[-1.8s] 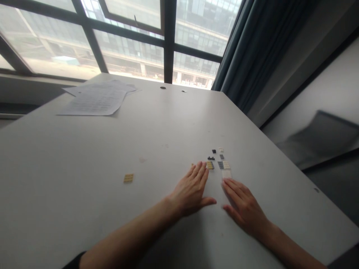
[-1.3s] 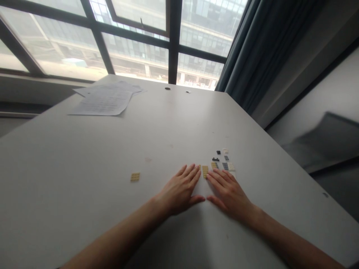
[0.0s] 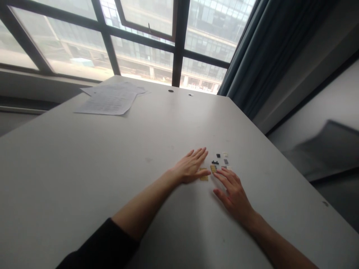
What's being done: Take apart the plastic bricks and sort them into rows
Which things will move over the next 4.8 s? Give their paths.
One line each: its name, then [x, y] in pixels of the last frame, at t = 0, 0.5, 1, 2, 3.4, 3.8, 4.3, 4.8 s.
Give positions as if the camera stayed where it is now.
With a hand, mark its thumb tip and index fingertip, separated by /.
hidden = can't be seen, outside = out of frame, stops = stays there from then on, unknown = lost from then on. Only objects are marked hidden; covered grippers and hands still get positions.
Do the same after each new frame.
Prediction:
pile of small plastic bricks: [220, 164] [220, 164] [220, 164] [191, 173] [117, 175] [78, 181] [95, 175] [88, 172]
set of long tan bricks: [204, 176] [204, 176] [204, 176] [188, 175] [117, 176] hidden hidden hidden
left hand: [212, 173]/[208, 152] [10, 231]/[77, 141] [142, 259]/[158, 195] [140, 216]/[145, 181] [123, 197]/[113, 169] [100, 189]/[92, 164] [110, 183]/[105, 159] [25, 159]/[25, 129]
right hand: [216, 191]/[214, 175] [249, 194]/[229, 154] [186, 246]/[173, 201] [190, 188]/[183, 161] [133, 200]/[131, 160] [90, 194]/[88, 159] [115, 176]/[110, 161] [208, 152]/[200, 140]

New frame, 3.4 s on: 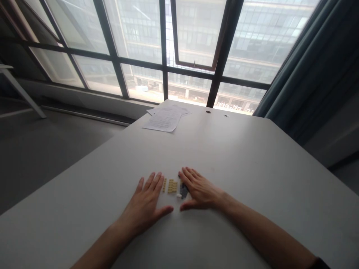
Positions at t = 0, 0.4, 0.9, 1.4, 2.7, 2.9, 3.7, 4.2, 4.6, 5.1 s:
pile of small plastic bricks: [178, 188] [150, 184] [159, 181] [156, 178] [158, 178] [164, 178] [203, 182] [208, 175] [208, 175] [220, 175]
left hand: [170, 207]/[165, 177] [155, 193]/[152, 170] [161, 190]/[160, 167] [131, 161]/[131, 140] [161, 189]/[163, 165] [166, 189]/[170, 166] [194, 192]/[197, 169] [204, 183]/[206, 163] [193, 179]/[191, 174] [196, 174]/[196, 174]
right hand: [181, 214]/[180, 173] [152, 196]/[152, 166] [168, 185]/[164, 170] [258, 182]/[245, 165] [239, 251]/[229, 214] [236, 247]/[226, 214] [204, 200]/[211, 173] [204, 187]/[209, 166] [204, 189]/[210, 165] [199, 202]/[196, 180]

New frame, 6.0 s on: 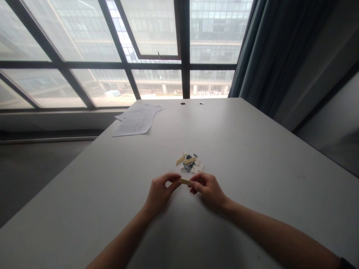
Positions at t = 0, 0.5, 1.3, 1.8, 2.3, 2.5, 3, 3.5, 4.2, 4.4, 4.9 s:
long tan brick: [186, 182] [183, 186] [185, 186] [187, 186] [176, 181] [175, 186] [171, 186] stops
long tan brick: hidden hidden hidden hidden hidden hidden hidden [178, 160] [174, 171] [178, 178] [178, 180]
left hand: [181, 181]/[180, 179] [182, 180]/[181, 178] [189, 192]/[186, 177] [188, 191]/[187, 177] [179, 190]/[177, 176] [176, 193]/[176, 180] [174, 193]/[175, 180] [174, 192]/[174, 179] [176, 182]/[171, 169] [179, 185]/[175, 172] [180, 185]/[175, 173]
right hand: [190, 184]/[191, 183] [183, 192]/[186, 190] [188, 188]/[188, 183] [187, 193]/[190, 182] [192, 183]/[189, 175] [197, 175]/[194, 169] [189, 157]/[186, 157] [180, 159]/[179, 160] [174, 175]/[177, 172] [175, 179]/[179, 175] [177, 181]/[174, 183]

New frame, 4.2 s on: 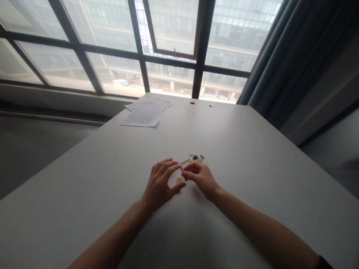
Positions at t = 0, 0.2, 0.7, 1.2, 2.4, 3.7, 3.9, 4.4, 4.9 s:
long tan brick: [182, 170] [187, 177] [189, 180] [189, 180] hidden [180, 186] stops
thin tan brick: [185, 161] [185, 161] [185, 161] [185, 161] [185, 161] [185, 161] [185, 161] [180, 163] [182, 175]
left hand: [182, 181]/[180, 167] [185, 184]/[183, 171] [186, 185]/[183, 172] [185, 185]/[184, 173] [177, 192]/[179, 178] [176, 194]/[177, 179] [177, 193]/[177, 178] [176, 182]/[176, 176] [184, 182]/[182, 167]
right hand: [182, 173]/[185, 171] [183, 178]/[186, 175] [185, 180]/[181, 182] [185, 180]/[180, 183] [200, 165]/[189, 165] [180, 194]/[179, 177] [187, 176]/[186, 164] [182, 161]/[182, 163] [181, 170]/[180, 172]

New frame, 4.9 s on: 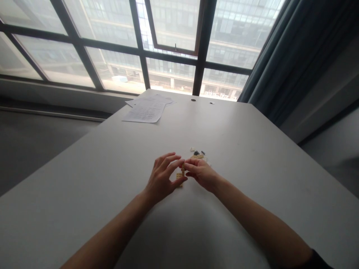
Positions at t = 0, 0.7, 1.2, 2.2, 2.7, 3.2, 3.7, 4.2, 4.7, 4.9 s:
thin tan brick: [183, 170] [185, 170] [185, 172] [186, 176] [189, 180] [185, 179] stops
left hand: [185, 176]/[183, 162] [185, 178]/[183, 164] [187, 182]/[184, 166] [186, 184]/[184, 168] [181, 192]/[183, 171] [179, 187]/[181, 175] [178, 184]/[181, 174] [180, 185]/[182, 174] [181, 186]/[182, 170] [180, 184]/[181, 170]
right hand: [183, 164]/[181, 167] [185, 176]/[185, 168] [188, 182]/[183, 165] [186, 186]/[186, 172] [188, 190]/[192, 176] [185, 187]/[187, 176] [183, 188]/[186, 179] [183, 187]/[183, 174] [197, 163]/[195, 156] [202, 156]/[198, 154]

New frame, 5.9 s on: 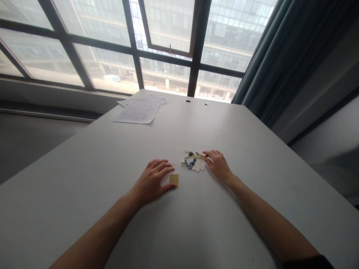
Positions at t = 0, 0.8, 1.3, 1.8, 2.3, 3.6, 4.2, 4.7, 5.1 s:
wide tan brick: [202, 157] [181, 176] [181, 177] [184, 176] stops
left hand: [175, 185]/[175, 171] [178, 179]/[179, 170] [181, 181]/[181, 170] [180, 181]/[183, 174] [181, 184]/[181, 181] [177, 187]/[178, 172] stops
right hand: [205, 159]/[202, 154] [181, 180]/[176, 178] [176, 187]/[179, 169] [179, 185]/[183, 172] [176, 188]/[181, 173] [185, 188]/[185, 173] [183, 185]/[184, 173] stops

